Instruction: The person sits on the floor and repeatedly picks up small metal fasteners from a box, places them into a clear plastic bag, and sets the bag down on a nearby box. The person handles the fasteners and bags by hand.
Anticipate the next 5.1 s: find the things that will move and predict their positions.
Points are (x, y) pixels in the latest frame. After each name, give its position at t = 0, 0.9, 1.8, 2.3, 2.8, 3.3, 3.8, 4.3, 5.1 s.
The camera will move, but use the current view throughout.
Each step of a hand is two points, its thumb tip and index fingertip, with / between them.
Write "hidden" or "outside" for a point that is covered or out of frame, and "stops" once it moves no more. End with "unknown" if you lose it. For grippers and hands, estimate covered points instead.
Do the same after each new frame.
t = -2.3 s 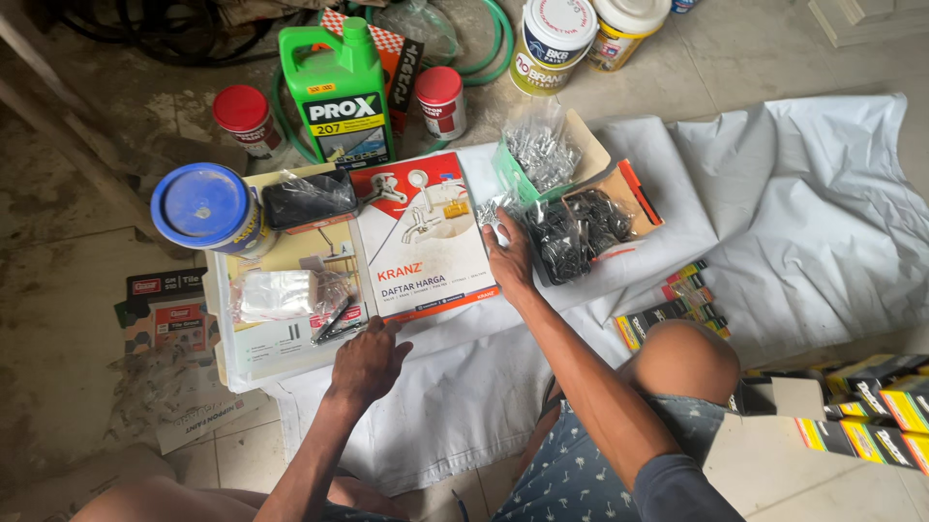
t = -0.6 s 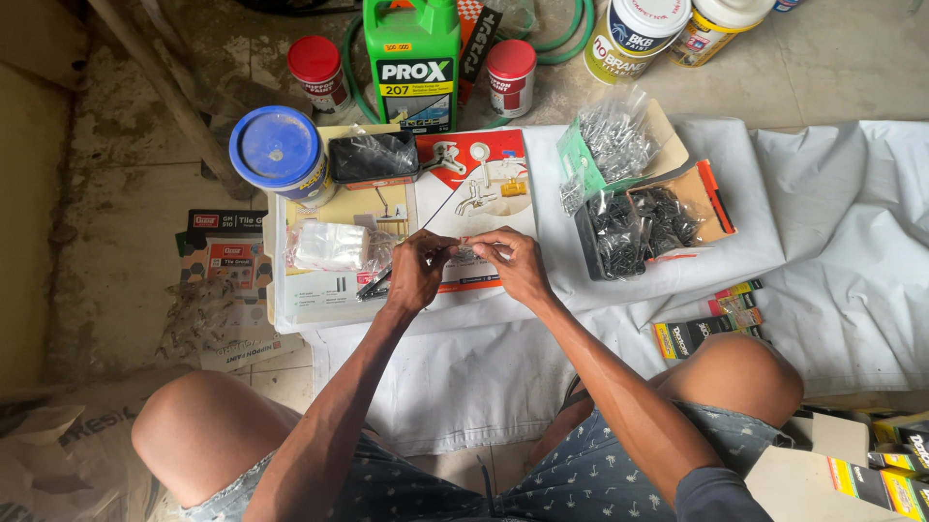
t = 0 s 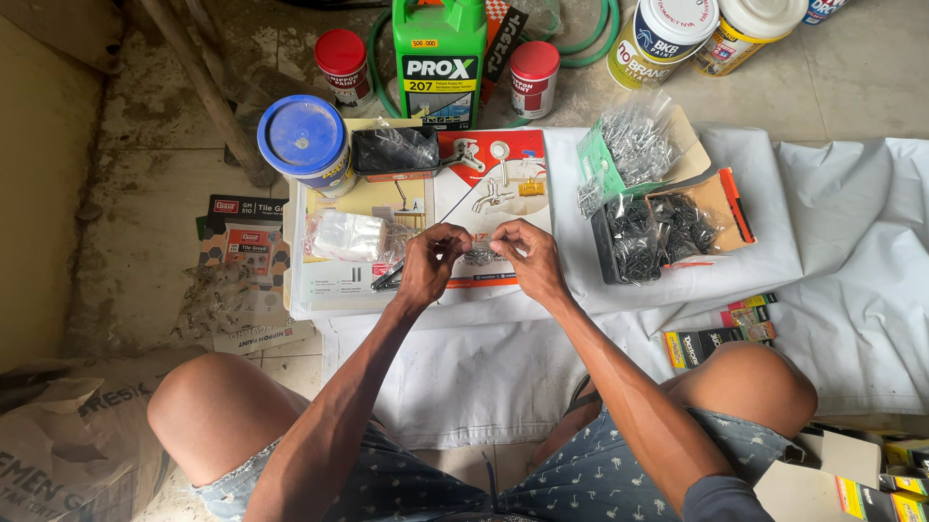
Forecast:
right hand: (491, 242)/(492, 236) (491, 242)/(487, 236) (487, 246)/(485, 243) (493, 247)/(487, 244) (493, 250)/(486, 246) (484, 261)/(485, 249) (488, 255)/(487, 252) (488, 256)/(488, 254) (482, 263)/(483, 258)

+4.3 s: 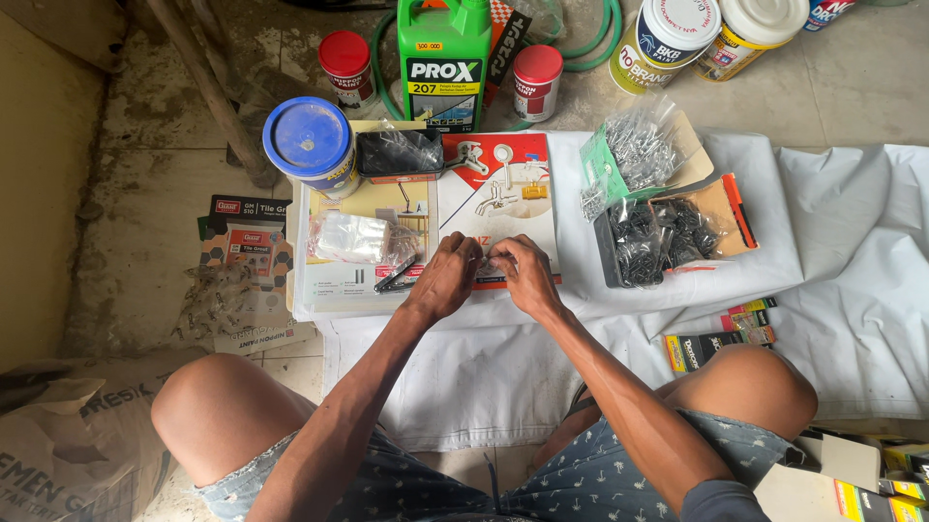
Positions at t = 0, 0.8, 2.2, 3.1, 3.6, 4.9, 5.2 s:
small clear bag of metal fasteners: (486, 267) (483, 268) (484, 266) (459, 234) (454, 234) (485, 251) (479, 254)
small black and silver stapler: (396, 277) (396, 277) (396, 277) (396, 277) (427, 294) (505, 215) (493, 224)
left hand: (478, 263)/(477, 261) (475, 264)/(475, 263) (478, 261)/(478, 258) (455, 230)/(458, 229) (448, 228)/(450, 227) (473, 252)/(474, 248) (474, 252)/(475, 248)
right hand: (492, 259)/(492, 257) (486, 265)/(487, 261) (491, 257)/(491, 257) (425, 300)/(437, 309) (446, 296)/(440, 291) (498, 225)/(499, 213) (485, 241)/(486, 219)

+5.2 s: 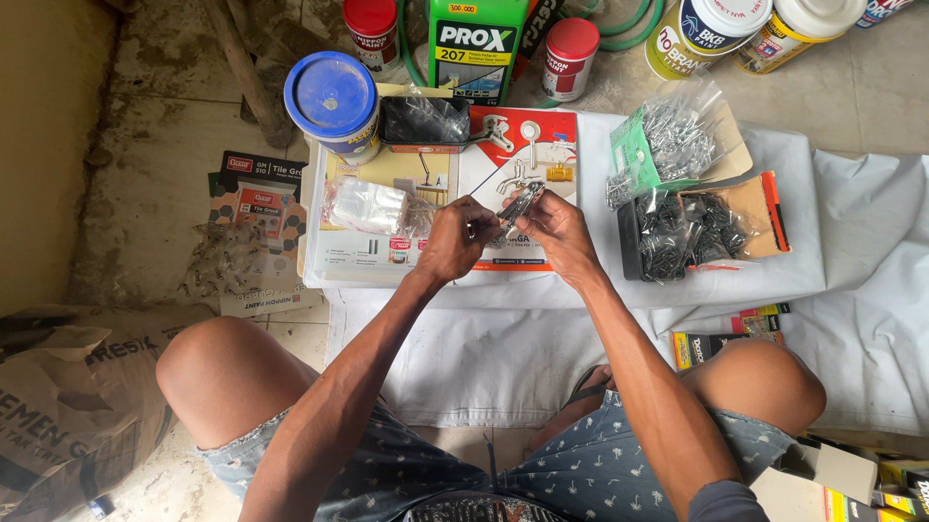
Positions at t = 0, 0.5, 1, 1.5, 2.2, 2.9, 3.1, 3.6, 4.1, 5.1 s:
small black and silver stapler: (521, 203) (514, 211) (528, 200) (517, 209) (517, 209) (516, 210) (518, 209) (516, 211) (557, 182) (534, 216)
right hand: (508, 220)/(511, 197) (505, 225)/(507, 203) (517, 216)/(521, 183) (507, 225)/(510, 195) (504, 227)/(510, 196) (505, 225)/(509, 201) (506, 223)/(508, 205) (504, 223)/(508, 216) (549, 192)/(551, 180) (509, 233)/(524, 219)

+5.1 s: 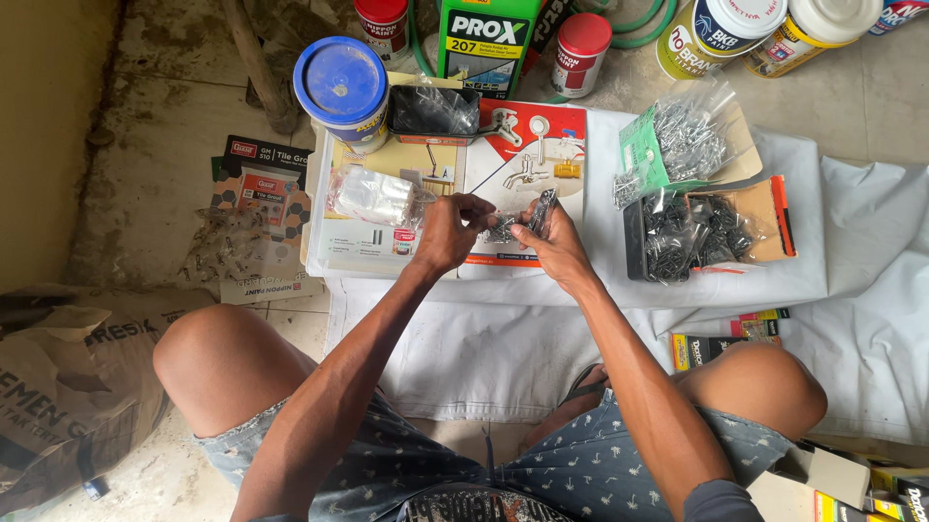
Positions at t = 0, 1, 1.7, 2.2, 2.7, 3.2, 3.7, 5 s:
small clear bag of metal fasteners: (501, 228) hidden (414, 168) stops
small black and silver stapler: (541, 212) (522, 223) (504, 240) (492, 242) (503, 247) stops
small clear bag of metal fasteners: (626, 188) (626, 188) (626, 188) (626, 188) (626, 188) (628, 188) (583, 188) (512, 221)
left hand: (493, 220)/(492, 211) (433, 165)/(436, 162) (449, 185)/(456, 189) (466, 232)/(474, 227) (466, 234)/(475, 224) (471, 229)/(473, 226) (475, 227)/(475, 219) (515, 207)/(515, 205)
right hand: (515, 228)/(531, 214) (517, 233)/(517, 230) (499, 250)/(507, 237) (495, 259)/(500, 237) (532, 230)/(542, 213) (643, 190)/(656, 186) (609, 178)/(612, 176) (517, 209)/(518, 199)

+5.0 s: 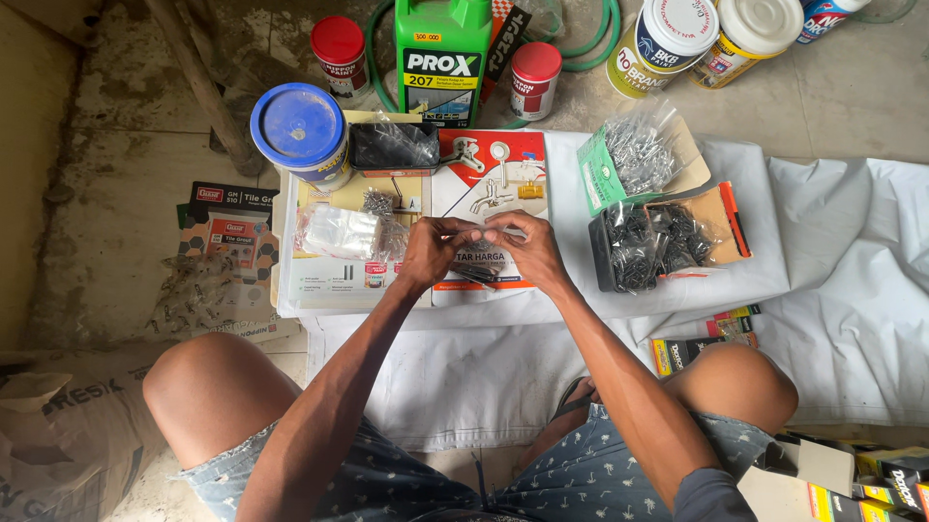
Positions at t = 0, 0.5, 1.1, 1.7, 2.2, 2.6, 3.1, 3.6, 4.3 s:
left hand: (480, 233)/(480, 231) (474, 229)/(471, 224) (468, 227)/(465, 223) (465, 233)/(462, 223) (463, 232)/(462, 224) (461, 231)/(461, 228) (460, 227)/(459, 223) (464, 241)/(461, 229) (461, 233)/(462, 234)

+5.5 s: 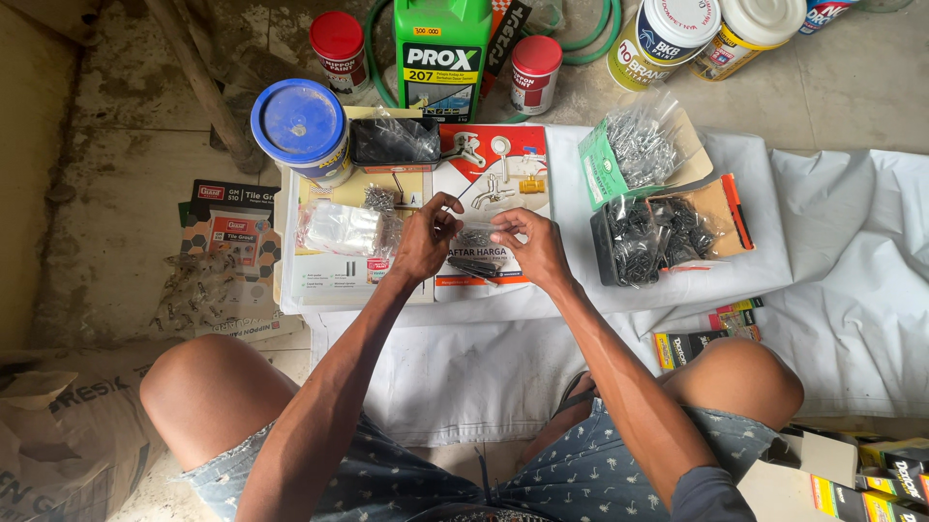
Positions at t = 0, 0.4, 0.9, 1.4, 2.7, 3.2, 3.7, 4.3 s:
small black and silver stapler: (475, 267) (475, 267) (475, 267) (475, 267) (475, 267) (474, 268) (526, 196) (498, 215)
left hand: (458, 226)/(465, 216) (458, 234)/(464, 225) (461, 233)/(462, 230) (462, 233)/(464, 230) (471, 234)/(474, 233) (468, 232)/(468, 231) (466, 232)/(469, 233) (471, 235)/(475, 234)
right hand: (491, 235)/(492, 220) (492, 234)/(492, 224) (494, 231)/(491, 227) (495, 231)/(495, 232) (493, 229)/(508, 222) (477, 286)/(478, 263) (520, 209)/(514, 190) (486, 230)/(489, 203)

